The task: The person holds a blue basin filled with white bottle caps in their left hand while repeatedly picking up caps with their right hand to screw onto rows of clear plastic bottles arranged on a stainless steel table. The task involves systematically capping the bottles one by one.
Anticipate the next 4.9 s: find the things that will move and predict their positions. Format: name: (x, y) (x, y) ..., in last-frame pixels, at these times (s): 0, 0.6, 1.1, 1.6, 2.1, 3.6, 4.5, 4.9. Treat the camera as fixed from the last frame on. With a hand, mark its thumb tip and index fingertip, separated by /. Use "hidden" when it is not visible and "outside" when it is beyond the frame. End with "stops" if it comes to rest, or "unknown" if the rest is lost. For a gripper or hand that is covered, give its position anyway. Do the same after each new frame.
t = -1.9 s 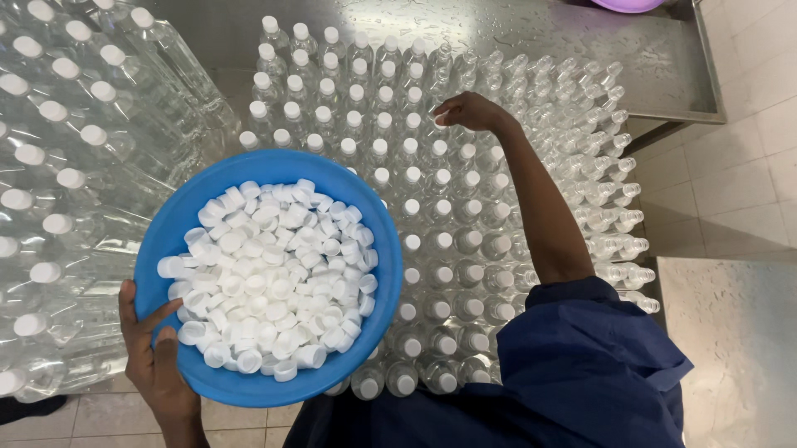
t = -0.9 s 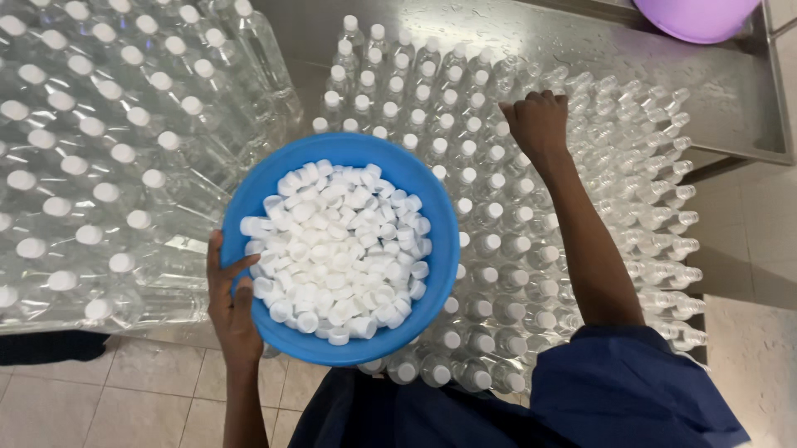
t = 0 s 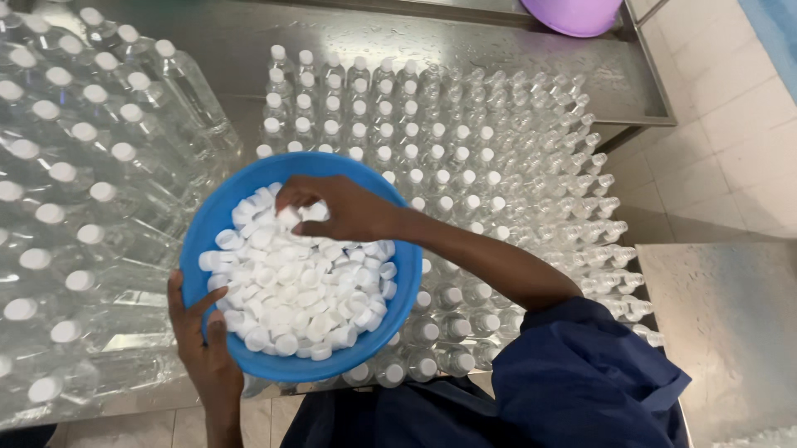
blue basin of white caps: (301, 266) (287, 270) (280, 274) (290, 270) (306, 263) (292, 276) (300, 260) (288, 258)
white bottle cap: (291, 218) (487, 107) (481, 110) (481, 113) (480, 109) hidden hidden hidden
white bottle cap: hidden hidden hidden hidden (354, 150) (456, 111) hidden hidden
left hand: (212, 312)/(214, 285) (207, 320)/(212, 301) (197, 324)/(205, 303) (204, 308)/(214, 295) (215, 310)/(224, 288) (207, 326)/(214, 308) (210, 308)/(220, 288) (210, 313)/(222, 299)
right hand: (294, 228)/(282, 205) (475, 115)/(480, 105) (473, 107)/(472, 107) (480, 112)/(472, 109) (359, 151)/(342, 146) (450, 106)/(454, 110) (384, 114)/(384, 108) (326, 220)/(313, 214)

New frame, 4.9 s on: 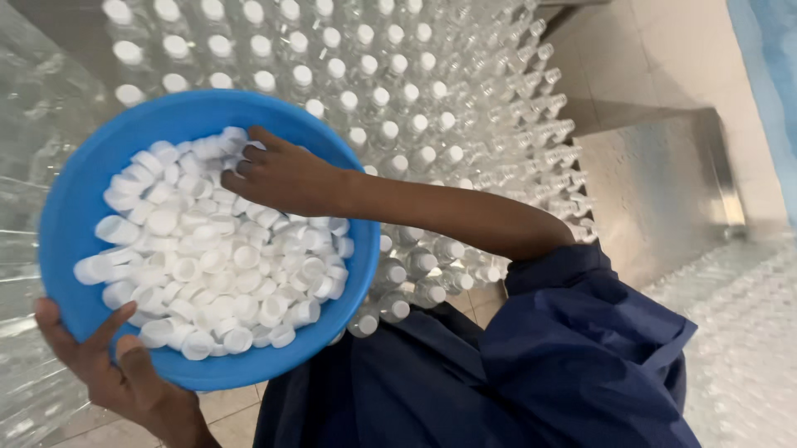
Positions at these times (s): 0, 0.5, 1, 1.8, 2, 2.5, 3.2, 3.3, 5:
blue basin of white caps: (209, 239) (223, 235) (222, 246) (216, 245) (214, 248) (228, 241) (228, 244) (231, 243) hidden
white bottle cap: hidden hidden outside outside (346, 1) outside hidden hidden (345, 6)
left hand: (123, 336)/(135, 311) (146, 329)/(76, 304) (124, 332)/(113, 308) (148, 365)/(119, 331) (141, 361)/(122, 333) (113, 318)/(121, 291) (118, 332)/(128, 300) (122, 325)/(131, 296) unknown
right hand: (245, 178)/(226, 174) (264, 217)/(241, 204) outside outside outside/(334, 0) outside (214, 154)/(185, 149) (214, 156)/(178, 147) outside

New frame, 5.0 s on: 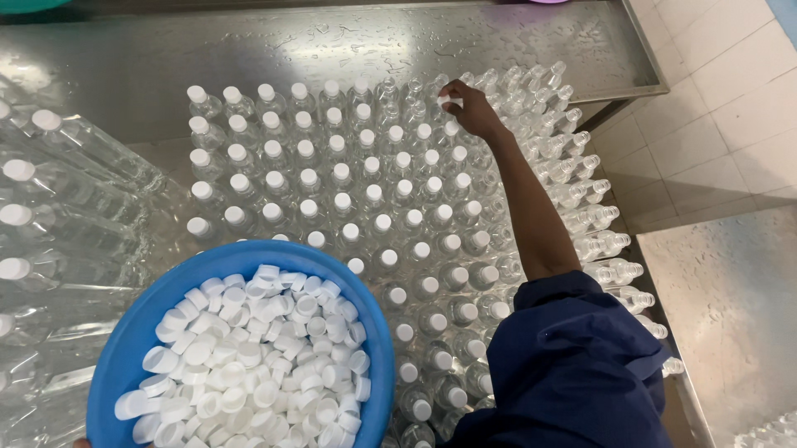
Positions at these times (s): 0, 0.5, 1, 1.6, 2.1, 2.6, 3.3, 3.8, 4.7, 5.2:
blue basin of white caps: hidden hidden hidden (246, 390) (240, 384) (243, 366) (240, 371) (245, 383) (244, 379) (247, 374)
white bottle cap: hidden hidden hidden hidden (280, 290) (411, 99) (413, 104) stops
white bottle cap: hidden hidden hidden hidden hidden hidden hidden hidden (331, 144) (386, 102)
right hand: (445, 105)/(443, 97) (441, 98)/(436, 99) (443, 98)/(439, 96) (280, 321)/(265, 312) (290, 291)/(266, 278) (405, 102)/(408, 90) (407, 101)/(405, 100) (398, 100)/(402, 89) (333, 158)/(321, 141) (376, 111)/(380, 102)

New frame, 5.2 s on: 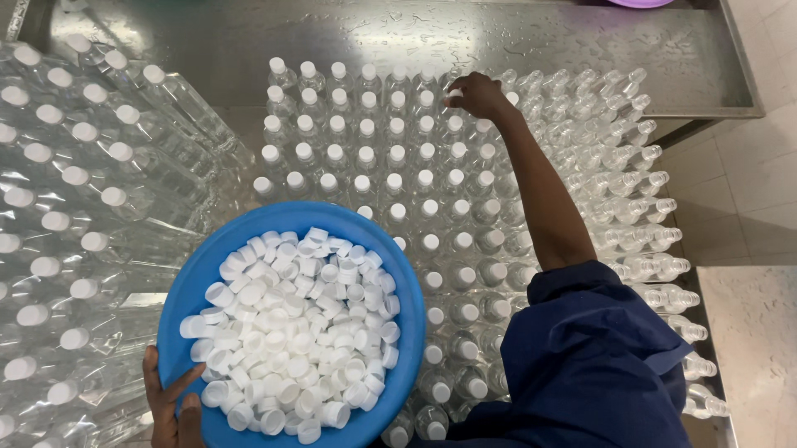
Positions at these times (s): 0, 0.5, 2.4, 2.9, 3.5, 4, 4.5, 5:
blue basin of white caps: (291, 331) (290, 333) hidden hidden (270, 339) (287, 342) (286, 349) (287, 336)
white bottle cap: hidden hidden (508, 68) (510, 81) (509, 78) (502, 84) stops
right hand: (443, 103)/(448, 94) (449, 93)/(444, 98) (500, 61)/(503, 78) (503, 78)/(502, 75) (501, 74)/(500, 72) (483, 47)/(487, 35) (299, 249)/(291, 253) (431, 106)/(437, 87)

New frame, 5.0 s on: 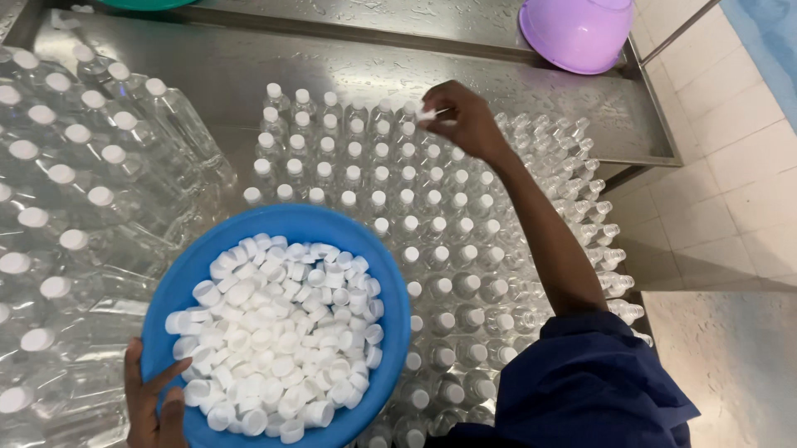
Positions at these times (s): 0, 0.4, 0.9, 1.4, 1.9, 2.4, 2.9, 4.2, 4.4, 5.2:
blue basin of white caps: (276, 331) (265, 340) (258, 347) (255, 349) (256, 352) (280, 336) (276, 337) (263, 348) (259, 349) (262, 334)
white bottle cap: (427, 115) (460, 99) (458, 113) stops
left hand: (174, 390)/(187, 365) (158, 405)/(168, 381) (147, 415)/(158, 390) (142, 417)/(156, 398) (145, 424)/(153, 402) (171, 387)/(184, 364) (170, 390)/(183, 366) (151, 417)/(160, 395) (148, 420)/(158, 398) (153, 392)/(109, 362)
right hand: (420, 125)/(426, 110) (452, 100)/(460, 95) (451, 121)/(451, 107) (449, 113)/(448, 113) (455, 117)/(450, 113) (421, 95)/(422, 81) (283, 261)/(283, 262) (424, 104)/(426, 111) (425, 106)/(425, 109) (407, 169)/(393, 177)

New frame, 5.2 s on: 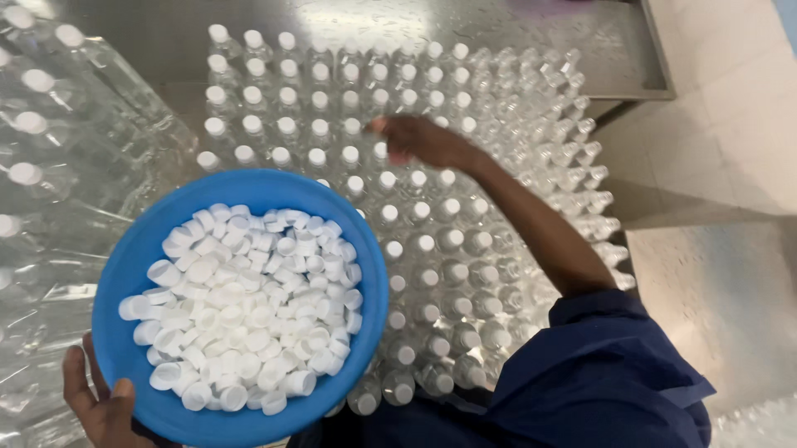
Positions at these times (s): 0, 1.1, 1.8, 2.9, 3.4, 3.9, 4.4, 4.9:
blue basin of white caps: (240, 309) (419, 329) (431, 344) (371, 304) (387, 314) (408, 327) (424, 332) (424, 335)
white bottle cap: hidden hidden hidden (647, 337) (642, 338) (641, 340) (691, 375) (691, 375)
left hand: (128, 378)/(74, 354) (344, 379)/(307, 330) (380, 443)/(327, 426) (302, 383)/(304, 397) unknown
right hand: (380, 121)/(367, 130) (516, 281)/(507, 251) (458, 342)/(439, 322) (623, 328)/(623, 316) (633, 326)/(618, 316) (632, 328)/(617, 322) (512, 311)/(494, 308) (491, 314)/(483, 303)

